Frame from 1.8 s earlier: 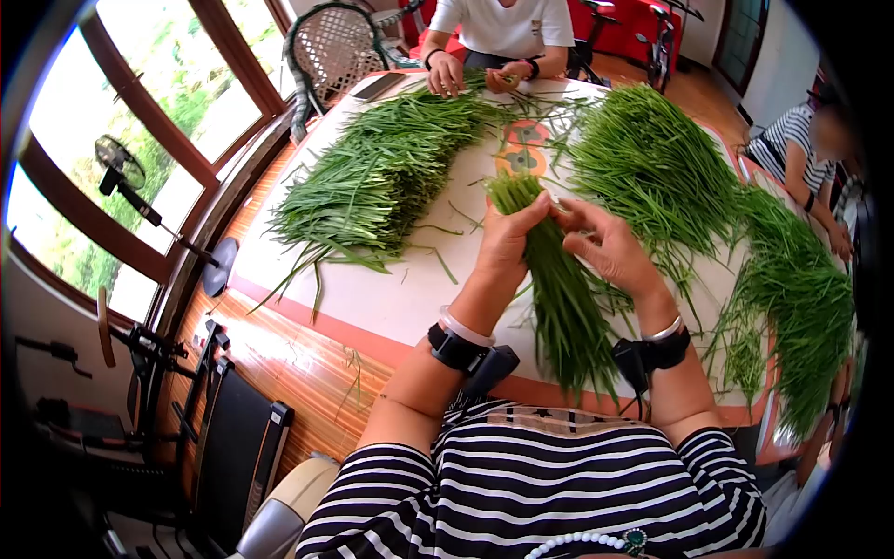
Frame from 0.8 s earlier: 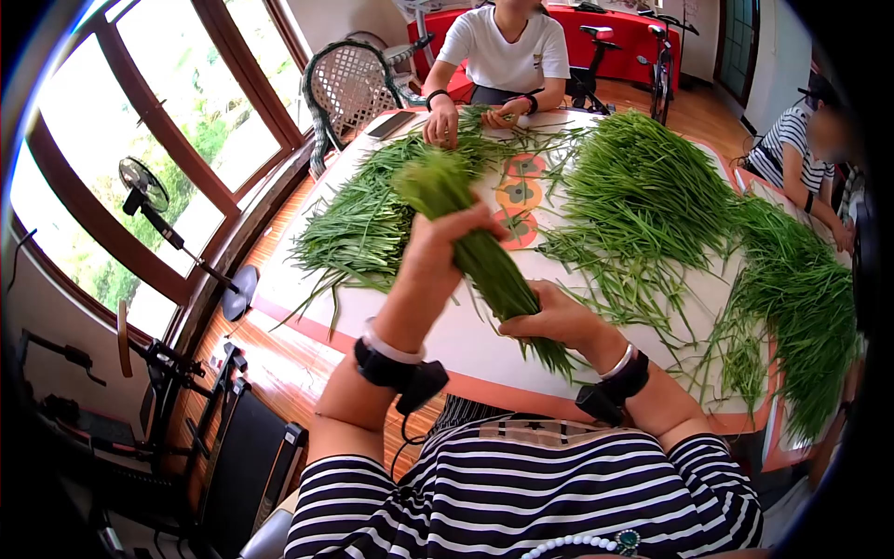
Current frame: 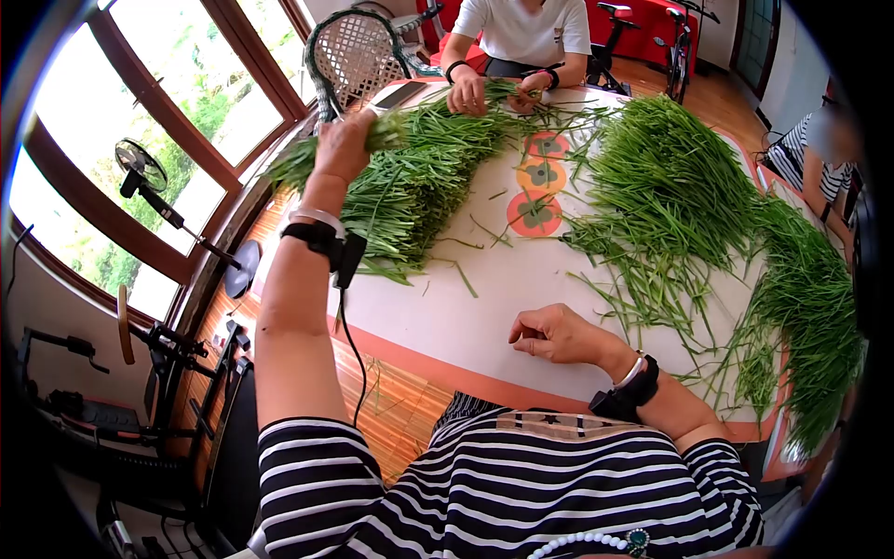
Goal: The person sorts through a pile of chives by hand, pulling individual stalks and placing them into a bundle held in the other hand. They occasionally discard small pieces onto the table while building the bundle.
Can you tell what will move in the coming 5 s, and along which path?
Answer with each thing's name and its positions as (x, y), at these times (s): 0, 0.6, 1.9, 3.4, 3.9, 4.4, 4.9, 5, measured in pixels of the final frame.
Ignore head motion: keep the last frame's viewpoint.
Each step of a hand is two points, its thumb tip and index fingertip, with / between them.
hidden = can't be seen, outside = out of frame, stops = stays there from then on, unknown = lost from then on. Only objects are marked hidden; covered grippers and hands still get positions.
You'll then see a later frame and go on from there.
thick bundle of green chives: (335, 151) (393, 161) hidden hidden hidden hidden hidden hidden
slimmer bundle of green chives: hidden hidden hidden (599, 219) (571, 238) (555, 287) stops
left hand: (369, 146)/(374, 126) (411, 181)/(409, 145) (596, 242)/(602, 247) (581, 230)/(590, 227) (485, 186)/(506, 193) (552, 212)/(565, 226) (569, 223)/(572, 225) (566, 222)/(569, 224)
right hand: (518, 346)/(516, 340) (521, 345)/(520, 337) (620, 202)/(619, 196) (608, 215)/(608, 213) (616, 248)/(612, 251) (609, 226)/(608, 217) (595, 215)/(585, 203) (581, 223)/(566, 206)

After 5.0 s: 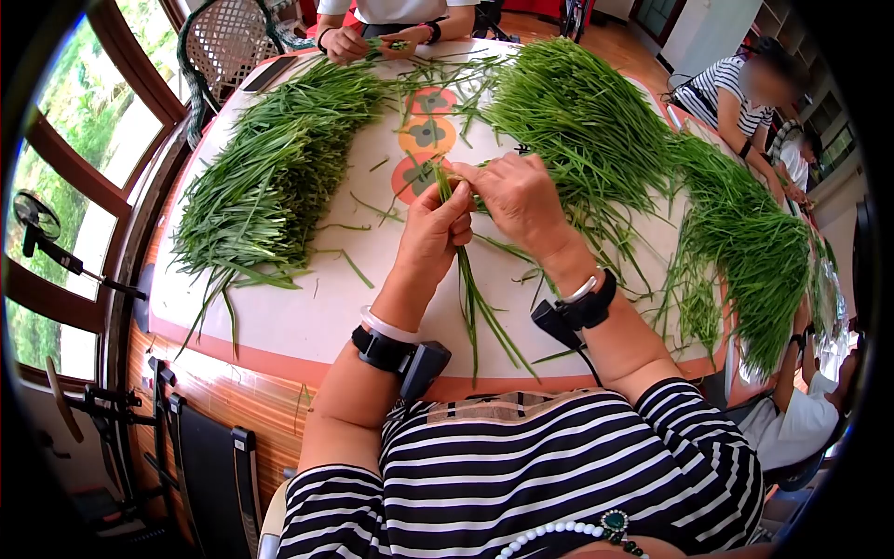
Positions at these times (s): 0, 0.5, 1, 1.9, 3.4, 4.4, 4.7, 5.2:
slimmer bundle of green chives: (462, 259) (442, 232) (447, 258) (456, 258) (455, 269) (453, 261) (458, 263) (440, 252)
left hand: (463, 185)/(467, 187) (384, 160)/(400, 167) (428, 165)/(443, 180) (459, 185)/(467, 190) (448, 181)/(459, 192) (436, 175)/(446, 189) (453, 180)/(463, 175) (396, 157)/(410, 177)
right hand: (481, 185)/(461, 167) (508, 215)/(499, 209) (513, 188)/(518, 184) (506, 177)/(511, 175) (514, 166)/(518, 163) (510, 174)/(508, 169) (478, 182)/(480, 177) (508, 191)/(511, 183)

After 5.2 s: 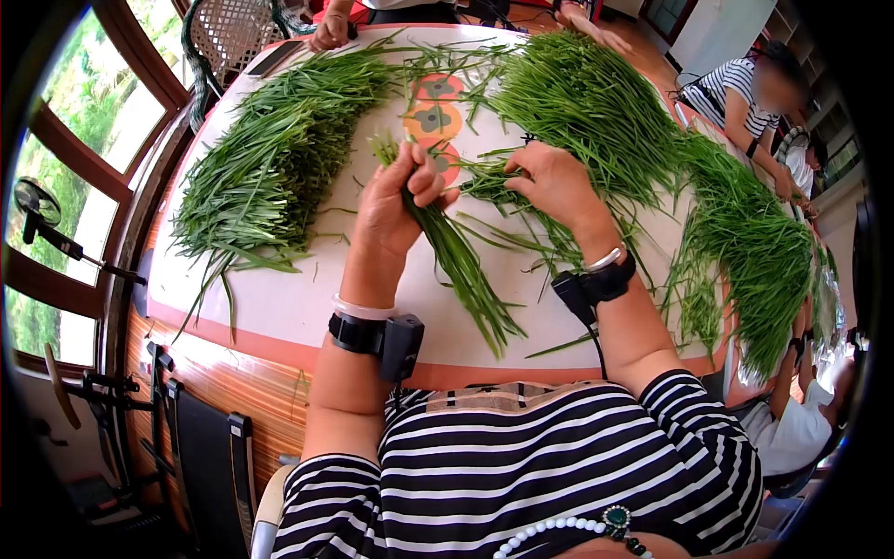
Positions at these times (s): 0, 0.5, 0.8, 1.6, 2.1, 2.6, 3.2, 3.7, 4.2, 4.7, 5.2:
slimmer bundle of green chives: (443, 238) (457, 250) (449, 231) (458, 253) (446, 250) (446, 251) (459, 255) stops
left hand: (401, 140)/(415, 161) (459, 164)/(470, 168) (415, 136)/(437, 154) (456, 162)/(466, 162) (424, 149)/(437, 163) (442, 157)/(449, 174) (458, 167)/(455, 174) (472, 182)/(472, 179) (462, 177)/(464, 173) (460, 175)/(460, 176) (455, 167)/(462, 165)
right hand: (513, 179)/(517, 171) (485, 183)/(490, 180) (523, 152)/(523, 147) (475, 171)/(471, 152) (521, 165)/(520, 163) (521, 164)/(522, 159) (474, 180)/(479, 179) (475, 193)/(481, 176) (496, 171)/(502, 180) (478, 193)/(487, 194) (476, 203)/(490, 199)

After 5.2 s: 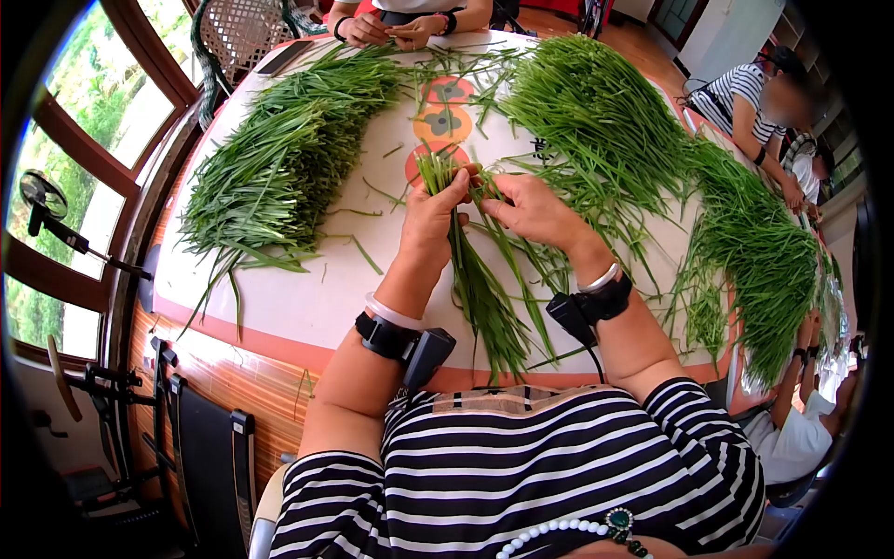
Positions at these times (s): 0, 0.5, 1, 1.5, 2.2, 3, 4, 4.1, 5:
left hand: (466, 171)/(473, 169) (445, 160)/(457, 164) (455, 168)/(465, 167) (454, 166)/(479, 164) (468, 169)/(472, 177) (456, 160)/(462, 179) (475, 170)/(476, 175) (461, 164)/(468, 180) (472, 171)/(477, 181)
right hand: (485, 207)/(500, 203) (487, 208)/(500, 212) (483, 189)/(493, 190) (480, 200)/(486, 204) (488, 193)/(491, 197) (545, 166)/(539, 163) (488, 190)/(493, 187) (509, 170)/(512, 173) (524, 167)/(523, 163)

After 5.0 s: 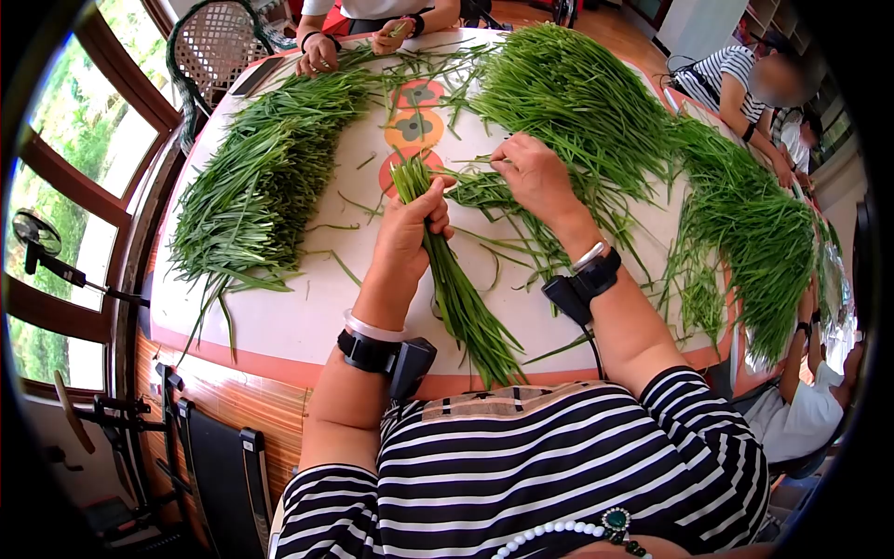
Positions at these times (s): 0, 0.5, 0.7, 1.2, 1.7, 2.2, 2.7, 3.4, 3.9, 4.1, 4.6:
slimmer bundle of green chives: (444, 263) (413, 244) (420, 263) (442, 267) (405, 247) (425, 268) (445, 259) (433, 261) (437, 267) (441, 269) (444, 264)
left hand: (440, 176)/(448, 185) (359, 151)/(380, 169) (390, 160)/(401, 184) (446, 180)/(456, 175) (338, 156)/(353, 164) (423, 170)/(427, 185) (422, 170)/(422, 177) (406, 163)/(419, 177) (439, 177)/(442, 188) (443, 179)/(452, 186) (420, 175)/(423, 176)
right hand: (496, 165)/(496, 161) (530, 155)/(531, 155) (518, 183)/(520, 182) (467, 191)/(469, 189) (540, 183)/(539, 177) (522, 184)/(527, 172) (475, 186)/(477, 181) (518, 128)/(515, 126) (497, 169)/(487, 156) (500, 174)/(488, 156) (497, 161)/(480, 147)

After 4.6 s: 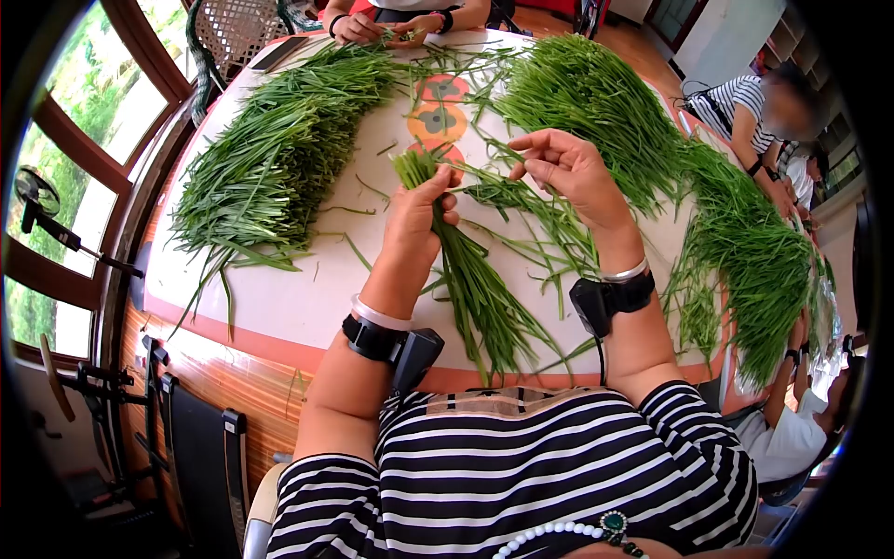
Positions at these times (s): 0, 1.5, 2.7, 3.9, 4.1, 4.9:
slimmer bundle of green chives: (461, 257) (447, 253) (460, 243) (459, 256) (467, 258) (483, 273)
left hand: (447, 167)/(449, 168) (465, 168)/(462, 160) (451, 164)/(450, 149) (419, 142)/(428, 180) (450, 155)/(449, 188) (504, 195)/(519, 190)
right hand: (527, 161)/(511, 146) (559, 147)/(545, 138) (484, 198)/(476, 194) (592, 249)/(604, 246) (593, 256)/(606, 255) (534, 204)/(534, 199)

